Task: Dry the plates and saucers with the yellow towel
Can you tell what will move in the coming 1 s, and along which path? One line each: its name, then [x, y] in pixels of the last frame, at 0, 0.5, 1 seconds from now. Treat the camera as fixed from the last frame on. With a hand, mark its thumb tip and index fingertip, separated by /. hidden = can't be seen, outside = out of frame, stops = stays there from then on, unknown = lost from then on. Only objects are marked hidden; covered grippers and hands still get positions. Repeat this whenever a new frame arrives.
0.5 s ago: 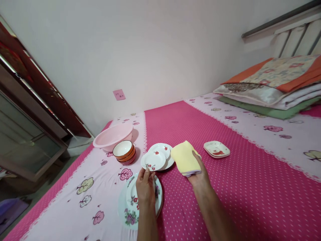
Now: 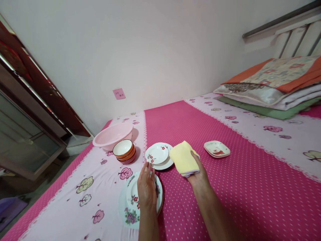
left hand: [146, 167]/[147, 163] [155, 167]/[156, 161] [154, 168]/[157, 176]
right hand: [192, 151]/[188, 148] [191, 151]/[188, 148] [184, 151]/[186, 148]

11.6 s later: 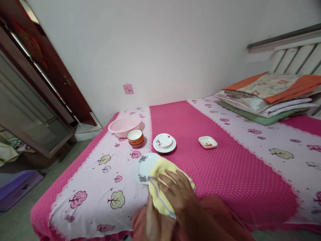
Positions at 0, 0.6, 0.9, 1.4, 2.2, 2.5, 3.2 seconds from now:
yellow towel: [165, 185] [180, 183] [171, 204] [164, 199] [180, 193] [166, 204] [182, 177]
white plate with red flowers: [174, 192] [167, 185] [167, 183] [176, 190] [165, 184] [167, 184] [168, 189]
left hand: [155, 187]/[162, 175] [150, 181]/[160, 172] [155, 182]/[169, 178] [153, 189]/[167, 179] [148, 180]/[159, 171] [149, 184]/[168, 183] [148, 182]/[161, 172]
right hand: [162, 187]/[158, 184] [184, 195]/[174, 181] [172, 212]/[167, 204] [163, 204]/[159, 197] [185, 204]/[174, 190] [165, 212]/[159, 204] [192, 187]/[177, 175]

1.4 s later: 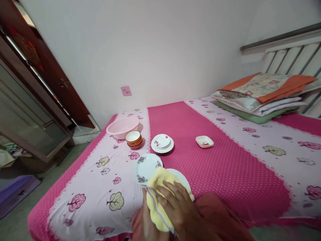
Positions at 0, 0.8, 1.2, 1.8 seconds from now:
yellow towel: [161, 197] [177, 191] [164, 203] [179, 176]
white plate with red flowers: [174, 189] [162, 183] [164, 183] [166, 188]
left hand: [151, 189]/[165, 179] [146, 180]/[156, 171] [147, 184]/[165, 183] [146, 182]/[158, 172]
right hand: [161, 202]/[156, 196] [182, 202]/[171, 189] [162, 210]/[157, 203] [188, 185]/[173, 174]

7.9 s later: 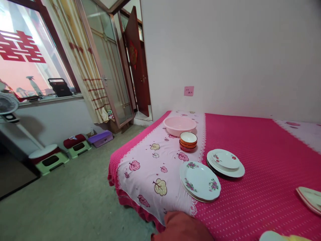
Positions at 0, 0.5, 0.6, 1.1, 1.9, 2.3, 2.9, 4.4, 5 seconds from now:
yellow towel: hidden hidden hidden [277, 223] [259, 189] [277, 210] [242, 201] [243, 188] [272, 210]
white plate with red flowers: hidden hidden hidden [240, 224] [256, 219] [240, 193] hidden hidden [232, 191]

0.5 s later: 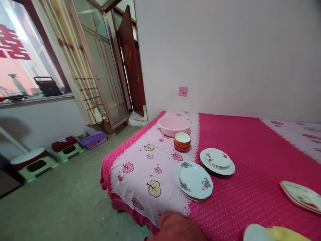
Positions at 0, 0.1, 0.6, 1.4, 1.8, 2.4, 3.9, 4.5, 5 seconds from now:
yellow towel: hidden hidden [262, 218] [244, 187] [261, 206] [230, 200] [231, 186] [257, 206] [231, 216]
white plate with red flowers: hidden hidden [229, 222] [243, 216] [228, 191] hidden hidden [221, 190] [219, 188]

